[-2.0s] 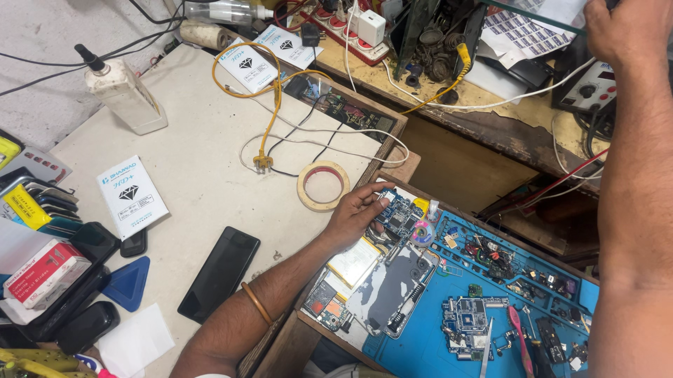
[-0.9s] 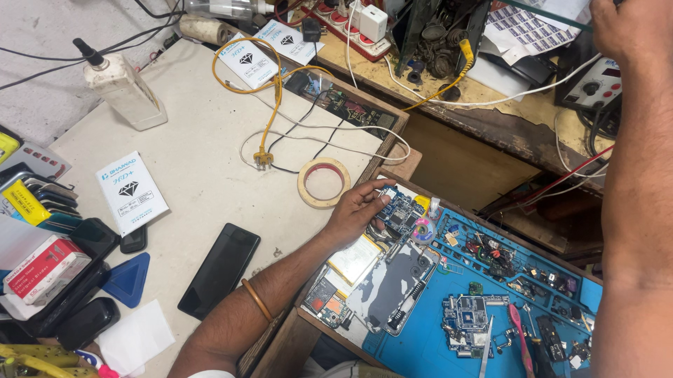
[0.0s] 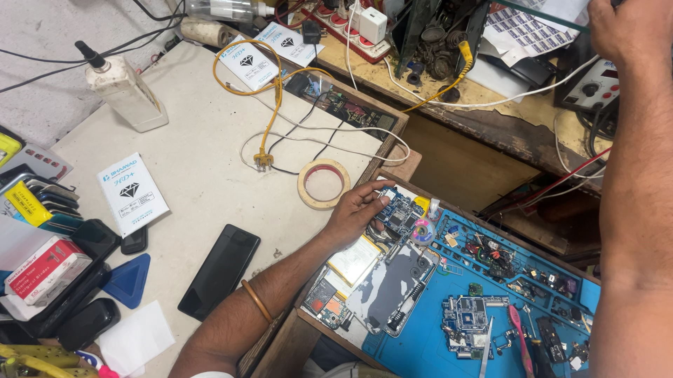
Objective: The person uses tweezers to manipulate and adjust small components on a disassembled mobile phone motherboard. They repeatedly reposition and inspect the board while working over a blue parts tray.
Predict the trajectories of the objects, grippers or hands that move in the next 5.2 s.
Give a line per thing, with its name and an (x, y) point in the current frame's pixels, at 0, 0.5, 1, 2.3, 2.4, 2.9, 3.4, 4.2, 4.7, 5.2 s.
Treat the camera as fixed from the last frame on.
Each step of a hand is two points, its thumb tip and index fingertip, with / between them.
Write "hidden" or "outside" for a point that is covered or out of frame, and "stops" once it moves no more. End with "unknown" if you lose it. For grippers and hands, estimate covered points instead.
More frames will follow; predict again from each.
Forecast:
blue phone motherboard: (400, 214) (400, 214) (396, 209) (500, 280) (506, 303) (504, 308) (497, 314) (504, 328) (517, 361) (530, 376)
silver metal tweezers: (486, 350) (486, 350) (486, 350) (486, 350) (486, 350) (501, 370) outside outside outside outside
left hand: (386, 200)/(395, 185) (387, 200)/(395, 185) (385, 197)/(392, 180) (498, 291)/(475, 254) (508, 315)/(487, 275) (489, 311)/(491, 298) (463, 295)/(508, 285) (471, 327)/(524, 315) (477, 342)/(547, 338) (485, 352)/(560, 355)
right hand: outside/(612, 4) (599, 3)/(613, 1) (621, 4)/outside outside outside outside outside outside outside outside

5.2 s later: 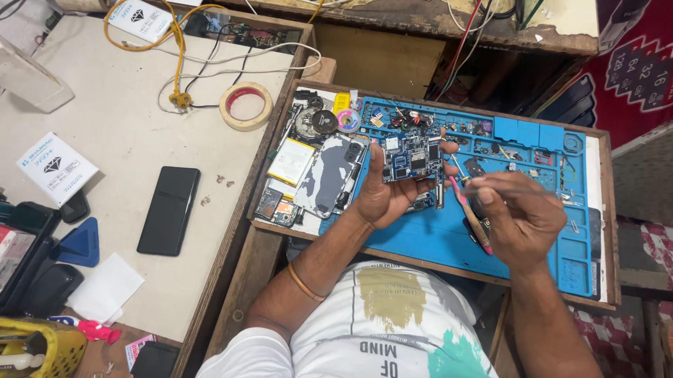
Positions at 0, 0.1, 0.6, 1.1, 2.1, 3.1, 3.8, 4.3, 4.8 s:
blue phone motherboard: (412, 156) (414, 159) (413, 158) (407, 148) (411, 155) (416, 156) (415, 157) (405, 145) (421, 161)
silver metal tweezers: (510, 191) (514, 192) (480, 195) (470, 199) (476, 194) (471, 205) (458, 207) (473, 205) (485, 203)
left hand: (367, 143)/(437, 136) (368, 148)/(440, 134) (369, 148)/(441, 135) (369, 153)/(420, 121) (374, 160)/(430, 124) (393, 179)/(431, 126) (386, 171)/(428, 127) (377, 162)/(418, 117) (426, 207)/(435, 130)
right hand: (486, 189)/(481, 182) (481, 182)/(479, 173) (468, 186)/(466, 178) (454, 191)/(451, 179) (464, 188)/(459, 179) (455, 194)/(452, 184) (443, 195)/(440, 187) (454, 193)/(448, 186) (468, 195)/(462, 184)

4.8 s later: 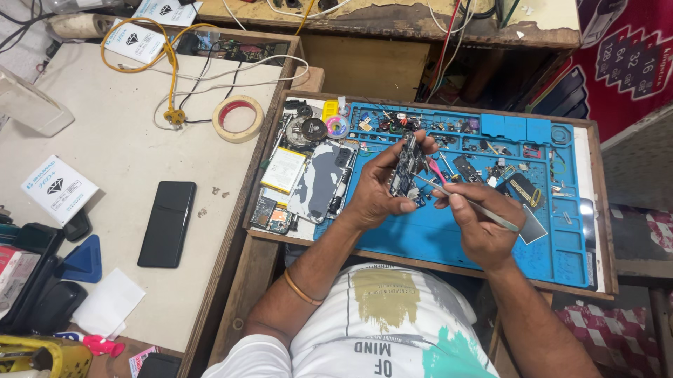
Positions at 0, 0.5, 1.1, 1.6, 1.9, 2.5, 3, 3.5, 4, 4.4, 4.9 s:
blue phone motherboard: (407, 166) (407, 160) (411, 172) (414, 178) (415, 180) (407, 174) (405, 161) (401, 157) (402, 156) stops
silver metal tweezers: (468, 204) (465, 204) (461, 193) (463, 197) (475, 193) (475, 192) (464, 190) (450, 199) (440, 202) (447, 198) (456, 197)
left hand: (414, 210)/(420, 135) (404, 196)/(421, 135) (382, 159)/(430, 166) (413, 169)/(432, 185) (417, 174)/(429, 184) (410, 163)/(410, 178) (402, 154)/(411, 162) (398, 153)/(405, 161) (396, 152)/(408, 157) stops
right hand: (456, 196)/(449, 186) (450, 194)/(446, 183) (437, 191)/(439, 180) (441, 192)/(439, 183) (444, 189)/(444, 181) (446, 186)/(447, 179) (442, 180)/(444, 173) (430, 185)/(433, 179) (420, 190)/(422, 184) (427, 185)/(430, 181) (437, 182)/(438, 176)

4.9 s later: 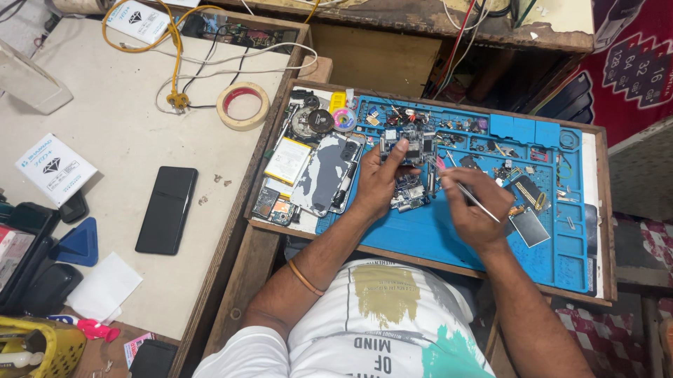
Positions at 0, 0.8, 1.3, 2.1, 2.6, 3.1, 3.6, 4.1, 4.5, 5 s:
blue phone motherboard: (408, 147) (422, 146) (421, 152) (422, 156) (417, 152) (413, 152) (404, 138) (406, 136) (413, 133) (413, 135)
silver metal tweezers: (467, 194) (480, 190) (482, 190) (455, 206) (448, 206) (452, 209) (477, 187) (467, 197) (486, 191) (482, 196)
left hand: (403, 143)/(414, 149) (393, 141)/(428, 147) (402, 166)/(420, 141) (418, 186)/(433, 136) (410, 176)/(424, 132) (404, 174)/(422, 132) (371, 140)/(421, 130) (376, 140)/(418, 128) (402, 142)/(413, 147) (405, 144)/(414, 147)
right hand: (449, 178)/(449, 172) (452, 167)/(446, 174) (451, 173)/(442, 177) (438, 191)/(440, 178) (434, 190)/(434, 180) (436, 191)/(433, 179) (458, 171)/(455, 161) (440, 180)/(431, 182) (458, 170)/(450, 174) (454, 174)/(444, 181)

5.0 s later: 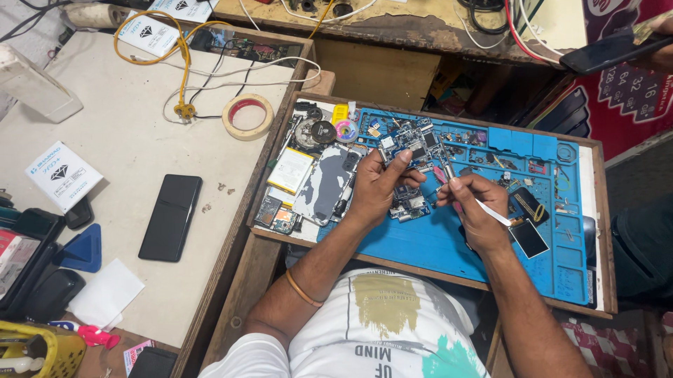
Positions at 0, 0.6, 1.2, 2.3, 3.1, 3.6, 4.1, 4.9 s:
blue phone motherboard: (413, 145) (409, 148) (418, 160) (415, 156) (421, 163) (415, 161) stops
silver metal tweezers: (482, 205) (476, 210) (500, 207) (469, 205) (480, 201) (468, 211) (474, 205) (464, 203)
left hand: (406, 154)/(414, 156) (409, 158)/(412, 156) (421, 171)/(422, 161) (420, 168)/(418, 170) (422, 172)/(423, 166) (416, 163)/(416, 156) stops
right hand: (454, 183)/(445, 190) (448, 189)/(444, 187) (476, 195)/(461, 185) (450, 194)/(445, 182) (459, 187)/(458, 178) (445, 192)/(446, 187) (451, 186)/(451, 178) (437, 187)/(430, 192)

